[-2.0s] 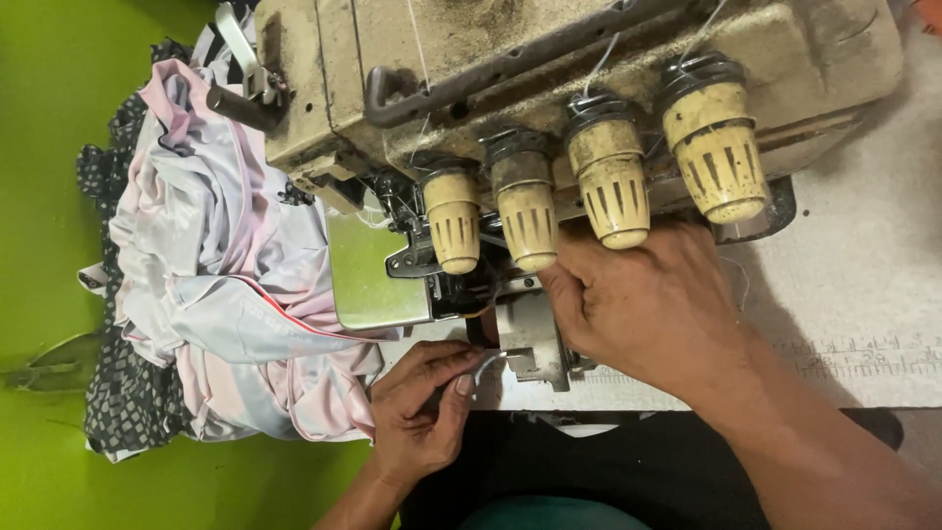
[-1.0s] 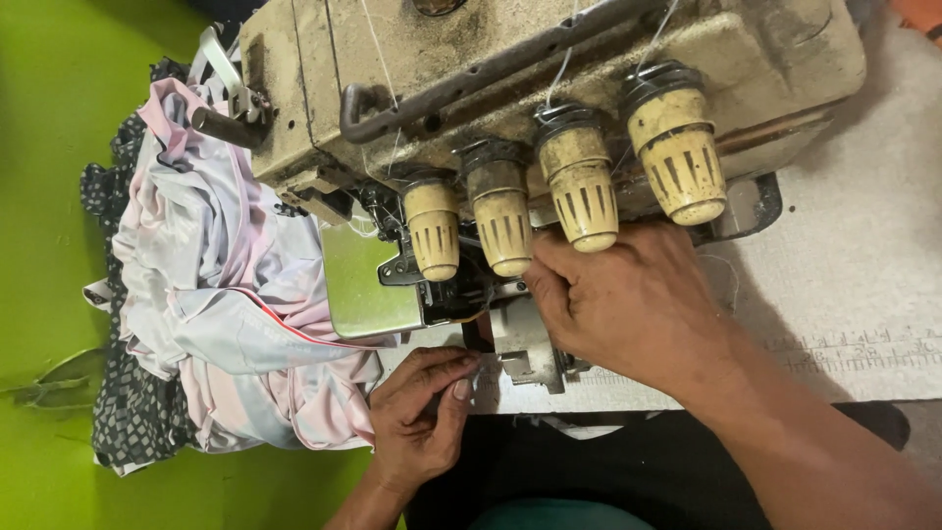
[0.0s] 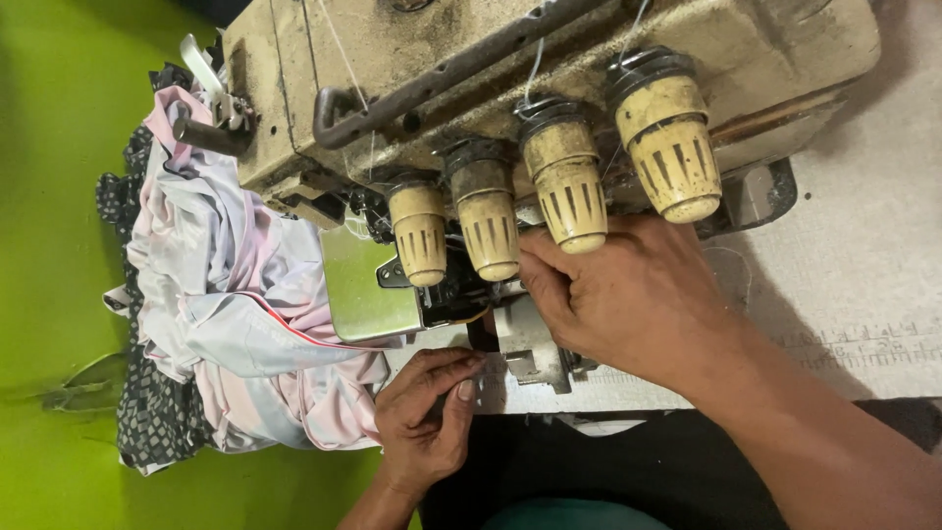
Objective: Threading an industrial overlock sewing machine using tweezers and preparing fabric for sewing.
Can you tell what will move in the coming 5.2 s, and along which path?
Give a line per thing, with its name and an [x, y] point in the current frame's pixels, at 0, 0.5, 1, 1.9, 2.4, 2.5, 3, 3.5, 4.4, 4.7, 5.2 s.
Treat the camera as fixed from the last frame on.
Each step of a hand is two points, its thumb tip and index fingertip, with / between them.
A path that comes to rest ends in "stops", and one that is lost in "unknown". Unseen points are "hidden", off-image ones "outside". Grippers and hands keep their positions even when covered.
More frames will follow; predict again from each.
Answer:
metal tweezers: hidden hidden hidden hidden hidden hidden [516, 309] [504, 328] [498, 325] [520, 294] [536, 278]
white sewing thread: hidden hidden hidden hidden hidden hidden [436, 321] [441, 324] [438, 302] [371, 283] [365, 261]
left hand: [465, 380]/[481, 363] [465, 380]/[482, 361] [465, 380]/[480, 363] [464, 379]/[481, 361] [463, 377]/[481, 361] [461, 377]/[478, 361] [418, 328]/[410, 289] [428, 321]/[401, 271] [415, 306]/[408, 268] [344, 314]/[356, 297] [341, 298]/[352, 282]
right hand: [524, 275]/[522, 258] [529, 278]/[543, 281] [526, 273]/[530, 274] [529, 274]/[532, 269] [530, 285]/[535, 253] [535, 289]/[535, 252] [555, 328]/[550, 313] [539, 344]/[532, 324] [529, 333]/[517, 320] [546, 322]/[542, 301] [529, 284]/[519, 271]

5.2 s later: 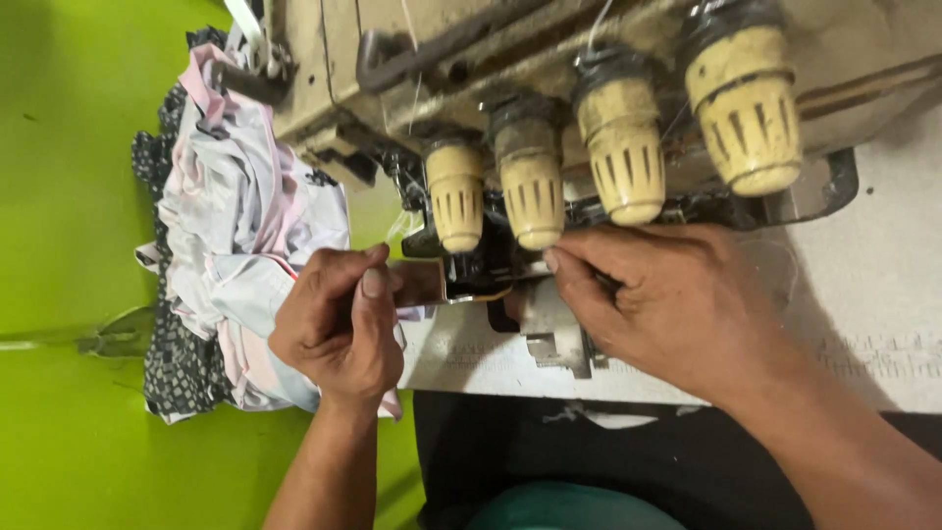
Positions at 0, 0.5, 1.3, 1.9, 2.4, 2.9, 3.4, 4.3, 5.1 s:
metal tweezers: [567, 265] [595, 277] [596, 276] [595, 276] hidden hidden hidden [554, 255] [650, 261]
right hand: [559, 271]/[549, 257] [555, 276]/[550, 255] [553, 270]/[547, 250] [553, 273]/[549, 251] [550, 269]/[549, 248] [547, 268]/[548, 248] [548, 260]/[544, 247] [531, 266]/[597, 297] [650, 300]/[658, 268]

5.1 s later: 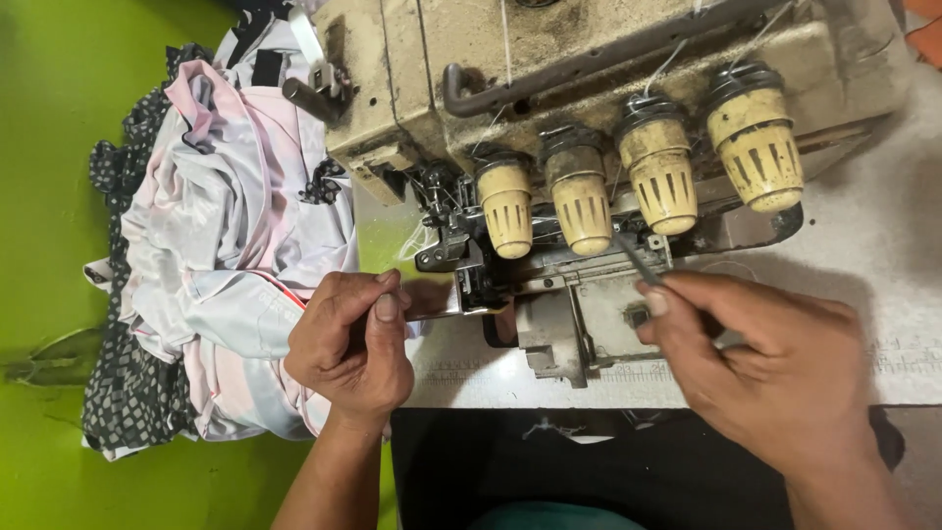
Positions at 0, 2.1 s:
white sewing thread: [411, 247] [425, 229]
left hand: [385, 294]/[395, 283] [839, 518]/[910, 462]
right hand: [650, 309]/[654, 281] [849, 238]/[858, 236]

